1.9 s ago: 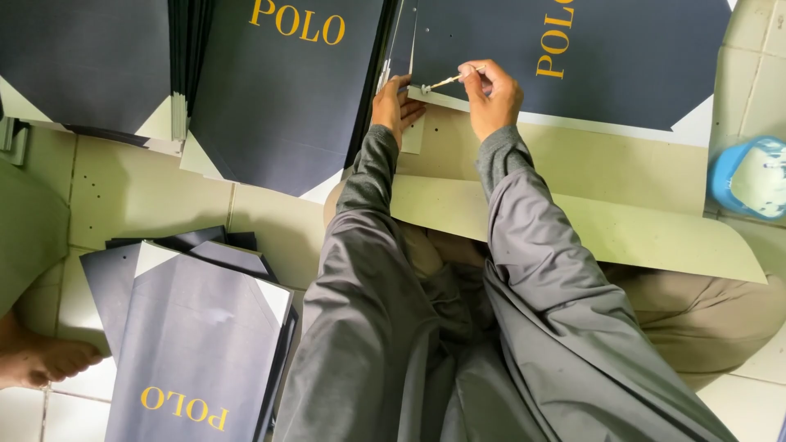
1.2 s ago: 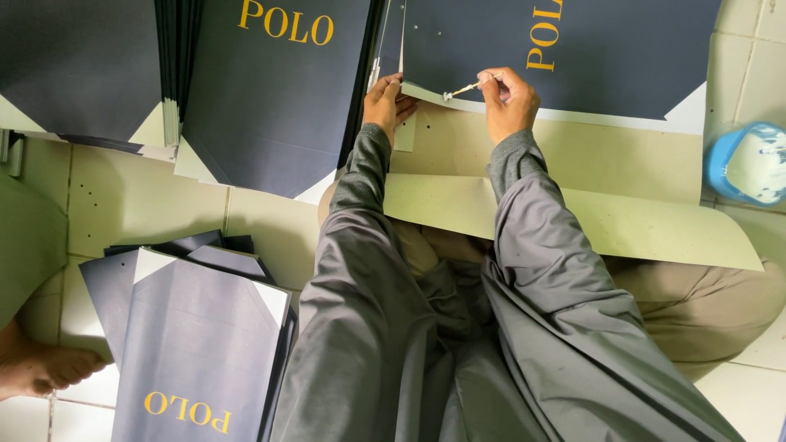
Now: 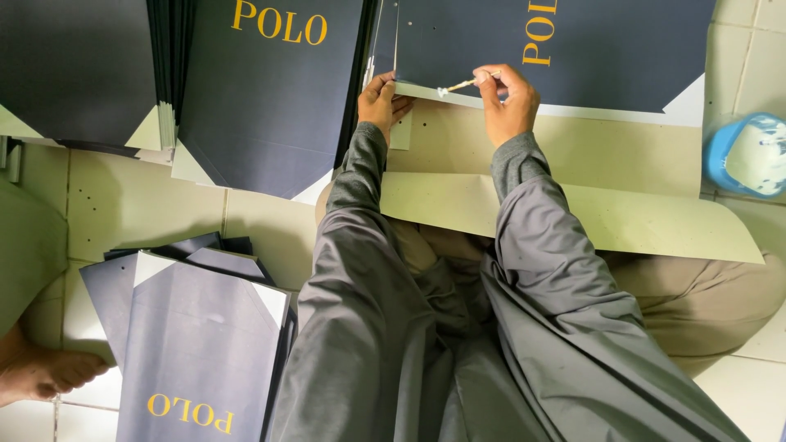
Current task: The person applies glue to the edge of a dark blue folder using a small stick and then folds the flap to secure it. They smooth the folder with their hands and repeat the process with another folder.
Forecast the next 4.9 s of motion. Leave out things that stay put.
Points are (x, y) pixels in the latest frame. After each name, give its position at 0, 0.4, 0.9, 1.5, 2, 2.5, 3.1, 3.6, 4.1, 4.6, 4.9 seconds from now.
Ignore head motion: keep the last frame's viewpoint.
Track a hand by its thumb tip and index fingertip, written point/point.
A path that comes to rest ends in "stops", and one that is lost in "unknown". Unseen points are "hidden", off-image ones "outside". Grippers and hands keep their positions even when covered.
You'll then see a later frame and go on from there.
small wooden glue stick: (463, 83) (459, 85) (482, 88) (498, 91) (460, 83) (503, 90) (468, 87) (529, 95) (472, 97) (527, 104) (539, 114)
right hand: (486, 76)/(475, 75) (483, 80)/(471, 77) (505, 81)/(496, 79) (520, 82)/(512, 82) (477, 74)/(470, 73) (525, 82)/(519, 83) (489, 78)/(484, 78) (551, 89)/(544, 92) (488, 91)/(482, 93) (548, 103)/(543, 101) (554, 122)/(552, 117)

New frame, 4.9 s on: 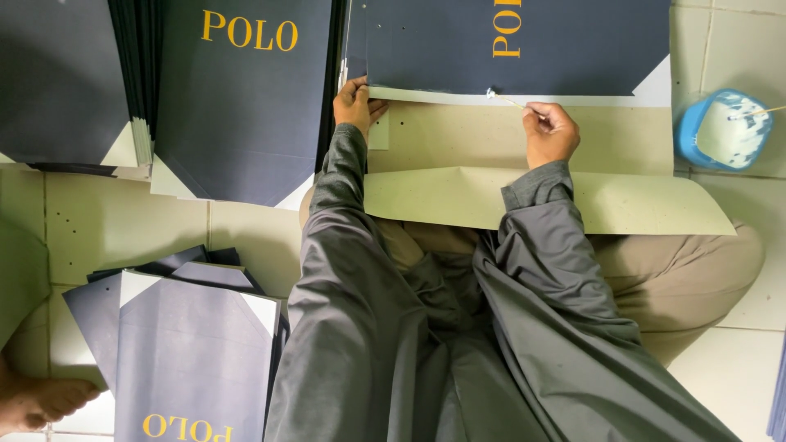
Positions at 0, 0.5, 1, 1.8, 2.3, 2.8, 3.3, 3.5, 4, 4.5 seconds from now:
small wooden glue stick: (513, 104) (487, 114) (482, 115) (457, 116) (529, 116) (482, 112) (526, 112) (492, 112) (509, 114) (523, 116)
right hand: (529, 111)/(527, 107) (500, 131)/(493, 123) (498, 132)/(490, 122) (473, 131)/(465, 124) (544, 134)/(536, 127) (496, 128)/(488, 119) (535, 130)/(530, 122) (501, 129)/(497, 121) (519, 131)/(515, 122) (530, 132)/(525, 123)

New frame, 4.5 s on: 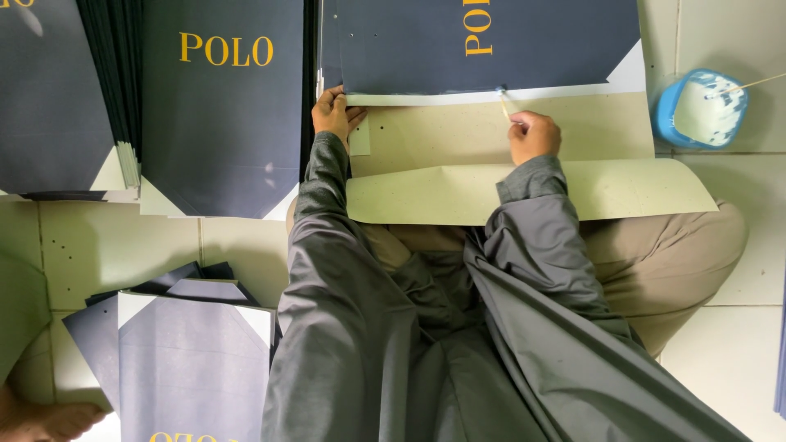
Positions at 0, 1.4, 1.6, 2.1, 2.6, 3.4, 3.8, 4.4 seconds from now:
small wooden glue stick: (507, 112) (469, 111) (447, 112) (473, 112) (501, 115) (525, 113) (564, 104) (697, 109)
right hand: (515, 127)/(510, 118) (477, 129)/(473, 120) (456, 129)/(451, 121) (488, 128)/(483, 119) (507, 134)/(504, 123) (529, 130)/(527, 120) (577, 117)/(572, 110) (707, 114)/(703, 109)

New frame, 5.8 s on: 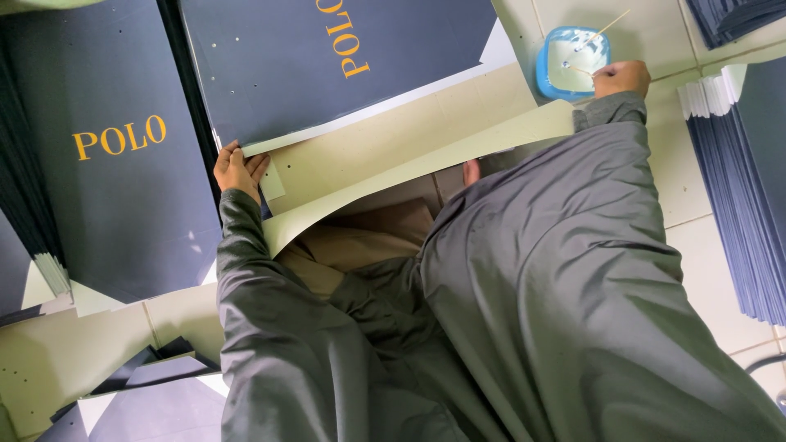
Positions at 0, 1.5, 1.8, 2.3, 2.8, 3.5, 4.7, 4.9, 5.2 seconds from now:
small wooden glue stick: (586, 71) hidden (463, 67) (446, 81) (443, 78) (441, 79) (432, 80) (447, 72) (470, 68)
left hand: (236, 150)/(240, 142) (219, 152)/(229, 144) (216, 147)/(227, 140) (307, 170)/(307, 153) (333, 174)/(331, 182) (336, 171)/(334, 182) stops
right hand: (600, 75)/(596, 74) (447, 5)/(443, 3) (483, 69)/(480, 70) (465, 83)/(459, 85) (458, 78)/(449, 78) (457, 81)/(448, 80) (449, 82)/(442, 80) (467, 75)/(458, 74) (485, 71)/(476, 70)

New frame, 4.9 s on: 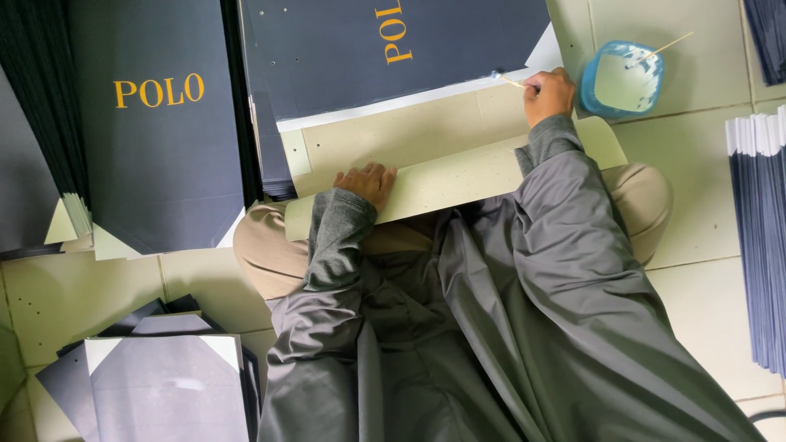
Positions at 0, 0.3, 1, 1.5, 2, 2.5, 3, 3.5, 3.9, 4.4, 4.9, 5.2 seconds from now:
small wooden glue stick: (513, 81) (537, 80) (456, 99) (560, 78) (549, 81) (535, 87) (549, 86) (561, 81) (484, 102) (473, 102) (606, 41) (630, 84)
right hand: (533, 87)/(525, 85) (552, 85)/(543, 83) (474, 103)/(466, 101) (575, 85)/(565, 82) (567, 86)/(558, 83) (550, 93)/(544, 88) (558, 94)/(553, 90) (569, 91)/(563, 86) (500, 109)/(496, 101) (492, 109)/(482, 105) (624, 55)/(614, 46) (645, 79)/(643, 79)

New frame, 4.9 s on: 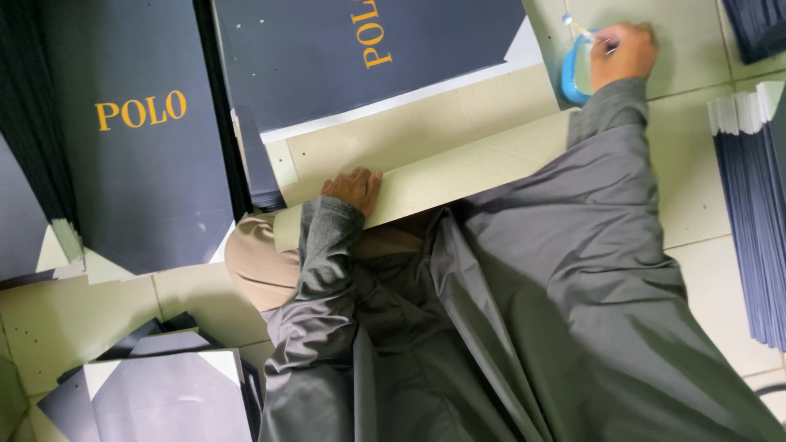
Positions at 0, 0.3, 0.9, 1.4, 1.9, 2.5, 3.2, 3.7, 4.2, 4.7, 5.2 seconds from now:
small wooden glue stick: (586, 33) (613, 74) (609, 76) (598, 71) (596, 69) (543, 52) (550, 62) (533, 62) (486, 77) (481, 85) (488, 79)
right hand: (604, 46)/(594, 37) (627, 67)/(626, 68) (620, 74)/(617, 76) (614, 72)/(605, 68) (609, 75)/(606, 59) (563, 53)/(556, 51) (566, 60)/(559, 63) (551, 61)/(542, 63) (507, 75)/(496, 76) (499, 83)/(489, 84) (504, 79)/(494, 80)

